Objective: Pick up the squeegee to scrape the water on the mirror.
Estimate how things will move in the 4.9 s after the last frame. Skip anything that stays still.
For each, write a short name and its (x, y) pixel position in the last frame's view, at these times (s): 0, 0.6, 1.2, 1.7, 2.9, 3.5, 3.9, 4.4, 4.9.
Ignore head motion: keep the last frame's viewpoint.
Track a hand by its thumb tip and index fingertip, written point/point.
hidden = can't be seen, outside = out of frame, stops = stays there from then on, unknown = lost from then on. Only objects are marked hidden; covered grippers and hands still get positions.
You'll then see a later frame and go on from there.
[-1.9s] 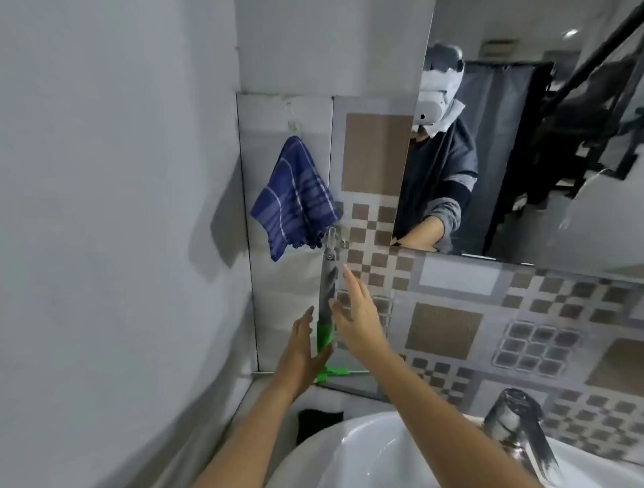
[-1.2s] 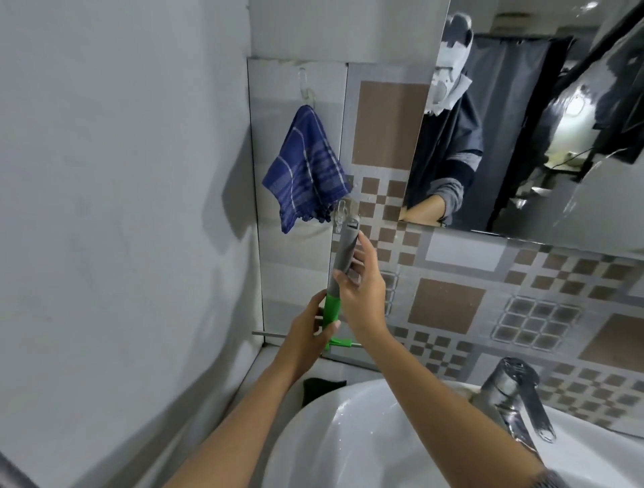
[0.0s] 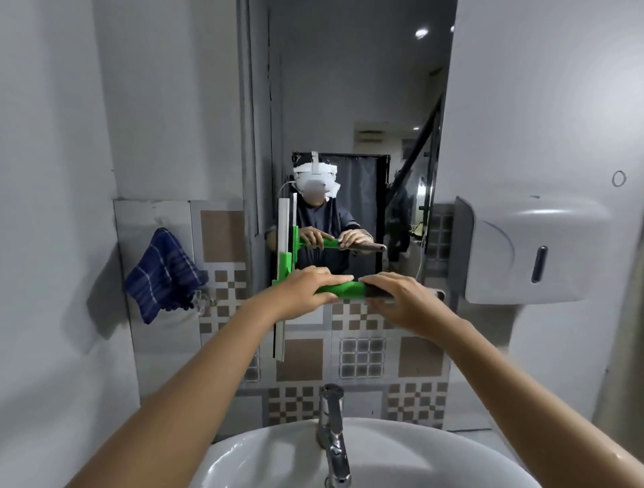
green and grey squeegee: (345, 290) (346, 168) (295, 50) (287, 47) (359, 50) (423, 60) (423, 88) (401, 117) (346, 127)
left hand: (336, 293)/(354, 269) (293, 162)/(281, 132) (296, 192)/(267, 159) (296, 195)/(267, 160) (295, 200)/(263, 161) (297, 202)/(265, 162) (299, 195)/(266, 162) (294, 199)/(267, 161) (287, 205)/(265, 163)
right hand: (369, 300)/(359, 275) (357, 180)/(353, 158) (309, 54)/(298, 35) (303, 48)/(289, 33) (374, 53)/(365, 52) (439, 69)/(432, 69) (430, 105)/(427, 107) (396, 131)/(398, 134) (338, 130)/(340, 142)

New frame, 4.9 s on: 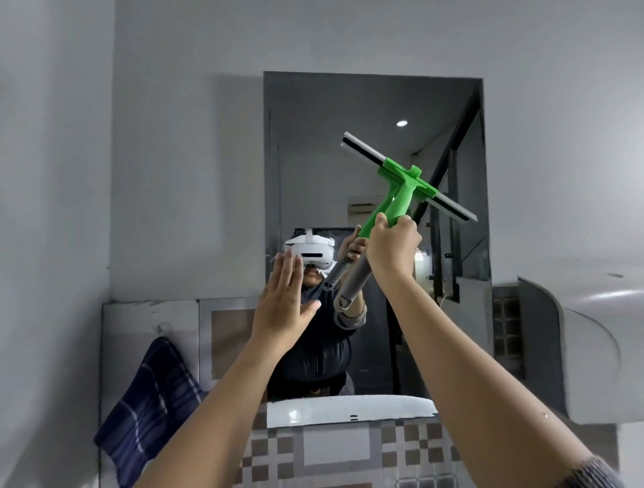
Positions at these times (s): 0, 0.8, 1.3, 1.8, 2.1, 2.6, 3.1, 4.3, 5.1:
green and grey squeegee: (395, 208) (356, 220) (404, 208) (479, 226) (478, 237) (467, 280) (406, 310) (368, 296) (433, 301)
left hand: (319, 298)/(294, 251) (324, 323)/(297, 286) (331, 327)/(298, 293) (334, 322)/(303, 293) (330, 321)/(294, 293) (325, 330)/(296, 293) (322, 344)/(300, 302) (320, 370)/(292, 338) (321, 370)/(290, 339)
right hand: (384, 211)/(384, 224) (363, 235)/(372, 214) (421, 217)/(414, 191) (499, 237)/(490, 212) (493, 251)/(488, 233) (467, 296)/(471, 288) (393, 317)/(396, 334) (377, 316)/(384, 284) (450, 312)/(442, 277)

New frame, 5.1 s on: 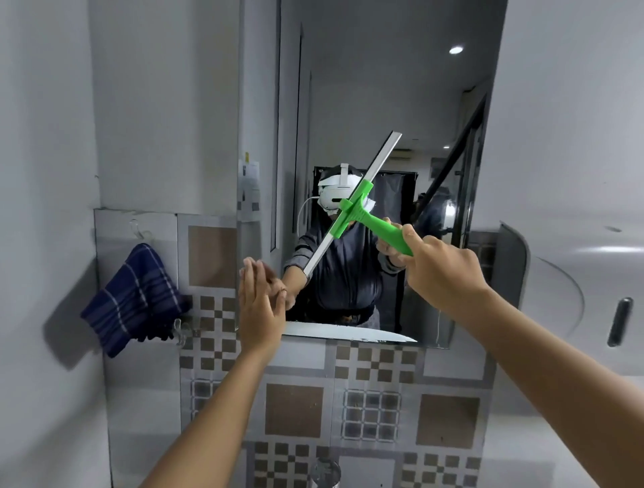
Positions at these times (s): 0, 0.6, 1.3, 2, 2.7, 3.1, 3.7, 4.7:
green and grey squeegee: (390, 234) (432, 263) (375, 309) (288, 328) (324, 340) (378, 359) (415, 390) (342, 393)
left hand: (285, 290)/(257, 259) (274, 194)/(253, 164) (274, 200)/(255, 162) (266, 213)/(255, 172) (271, 261)/(252, 223) (273, 278)/(252, 243) (276, 286)/(256, 252) (309, 369)/(321, 323)
right hand: (404, 246)/(405, 211) (438, 278)/(448, 249) (364, 321)/(366, 335) (274, 341)/(282, 338) (341, 382)/(346, 341) (388, 402)/(394, 363) (415, 411)/(430, 388) (356, 409)/(354, 364)

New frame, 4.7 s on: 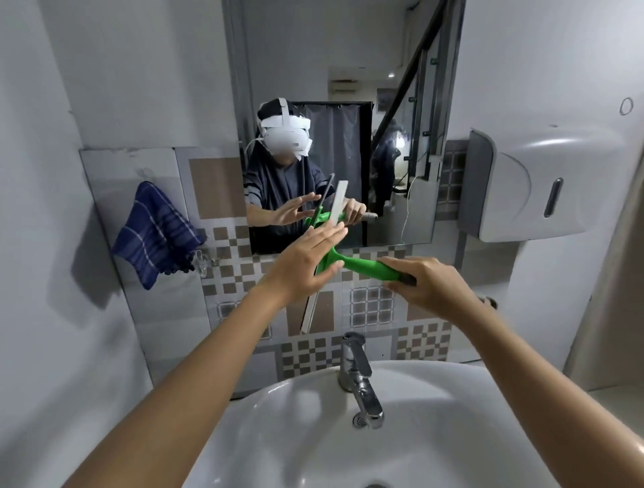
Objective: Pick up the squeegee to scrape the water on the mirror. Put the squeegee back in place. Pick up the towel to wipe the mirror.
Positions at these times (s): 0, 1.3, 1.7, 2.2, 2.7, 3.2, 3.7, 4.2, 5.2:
green and grey squeegee: (372, 269) (213, 289) (191, 339) (201, 362) (204, 356) (214, 349) stops
blue plaid towel: (156, 233) (156, 233) (156, 233) (156, 233) (156, 233) (156, 233) (159, 238) (157, 210) (284, 283)
left hand: (341, 259)/(343, 224) (222, 312)/(206, 280) (201, 365)/(181, 332) (212, 385)/(193, 354) (208, 370)/(199, 349) (113, 206)/(111, 198) (137, 195)/(141, 185) (121, 169)/(128, 165) (265, 265)/(269, 239)
right hand: (382, 281)/(373, 252) (211, 268)/(241, 217) (188, 327)/(209, 280) (197, 350)/(214, 305) (201, 344)/(215, 305) (175, 220)/(181, 197) (164, 199)/(156, 193) (175, 163)/(163, 161) (290, 263)/(291, 241)

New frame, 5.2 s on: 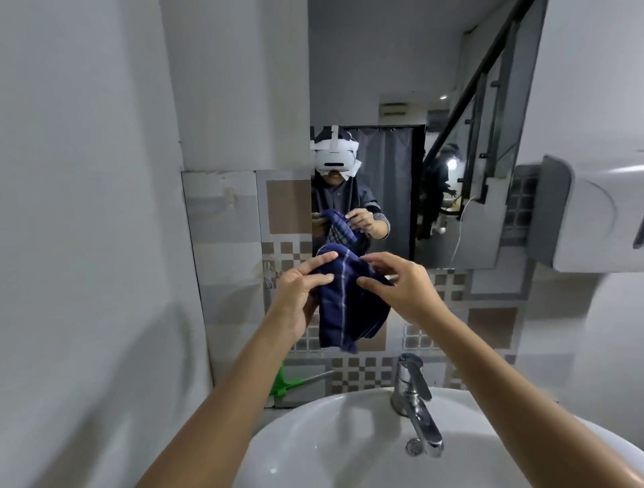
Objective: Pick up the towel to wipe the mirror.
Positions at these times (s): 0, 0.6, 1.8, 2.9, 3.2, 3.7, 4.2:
blue plaid towel: (349, 298) (407, 303) (436, 36) outside outside (451, 8) (382, 35)
left hand: (335, 280)/(340, 255) (381, 280)/(374, 252) outside (347, 87)/(335, 55) (343, 91)/(328, 61) (347, 110)/(333, 75) (348, 129)/(334, 95)
right hand: (358, 279)/(358, 259) (406, 265)/(397, 257) (395, 29)/outside outside outside outside (353, 61)/(346, 20)

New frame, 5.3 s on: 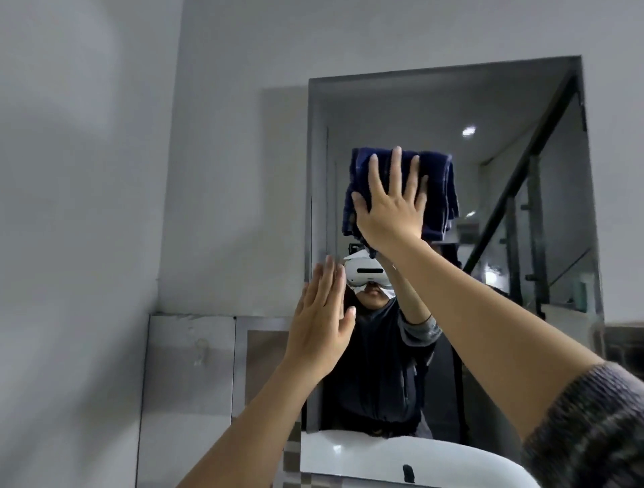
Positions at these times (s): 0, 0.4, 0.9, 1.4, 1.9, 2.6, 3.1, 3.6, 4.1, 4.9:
blue plaid towel: (401, 196) (399, 224) (539, 239) (498, 302) (380, 287) (519, 298) (509, 354) (354, 374) (530, 394) (428, 468)
left hand: (353, 307)/(338, 262) (356, 328)/(337, 283) (357, 323)/(335, 283) (350, 347)/(328, 303) (350, 384)/(322, 344) (346, 369)/(325, 326) (346, 274)/(330, 239) (348, 279)/(334, 241) (354, 296)/(332, 260) (363, 428)/(368, 423)
right hand: (353, 193)/(370, 155) (375, 259)/(360, 224) (488, 239)/(505, 195) (451, 281)/(492, 255) (339, 291)/(347, 251) (482, 322)/(472, 276) (464, 332)/(502, 307) (320, 393)/(319, 349) (484, 408)/(483, 362) (381, 458)/(400, 422)

